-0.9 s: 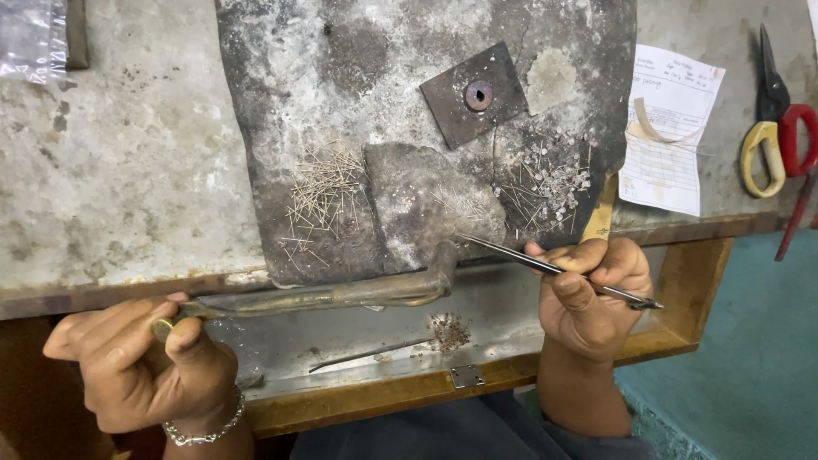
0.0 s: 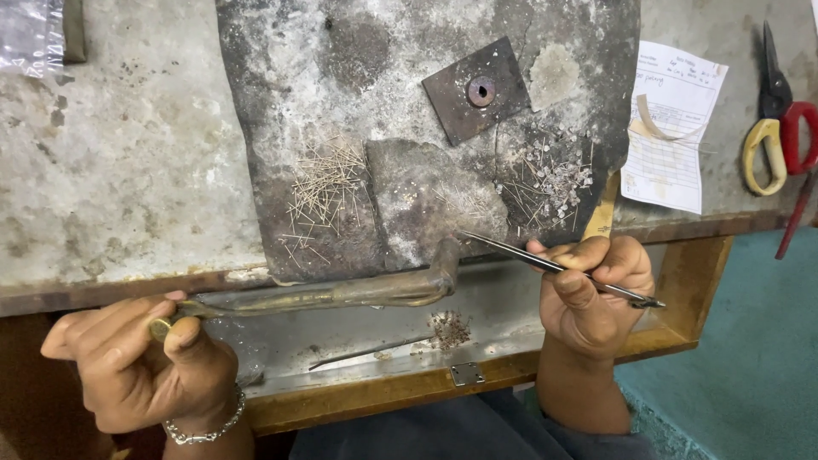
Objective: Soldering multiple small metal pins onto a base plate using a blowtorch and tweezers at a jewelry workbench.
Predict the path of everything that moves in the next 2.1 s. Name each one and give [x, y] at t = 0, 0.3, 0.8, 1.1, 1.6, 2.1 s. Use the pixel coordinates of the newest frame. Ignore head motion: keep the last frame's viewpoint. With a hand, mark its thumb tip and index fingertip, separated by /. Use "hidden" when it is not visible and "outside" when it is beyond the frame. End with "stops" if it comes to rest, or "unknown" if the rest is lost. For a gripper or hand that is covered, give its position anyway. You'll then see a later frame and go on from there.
brass blowtorch: [316, 296] [317, 295] [316, 296] [315, 297] [294, 292] [284, 280]
left hand: [182, 323]/[168, 315] [186, 322]/[172, 314] [186, 325]/[169, 316] [187, 324]/[169, 313] [160, 320]/[151, 318] [153, 323]/[147, 317]

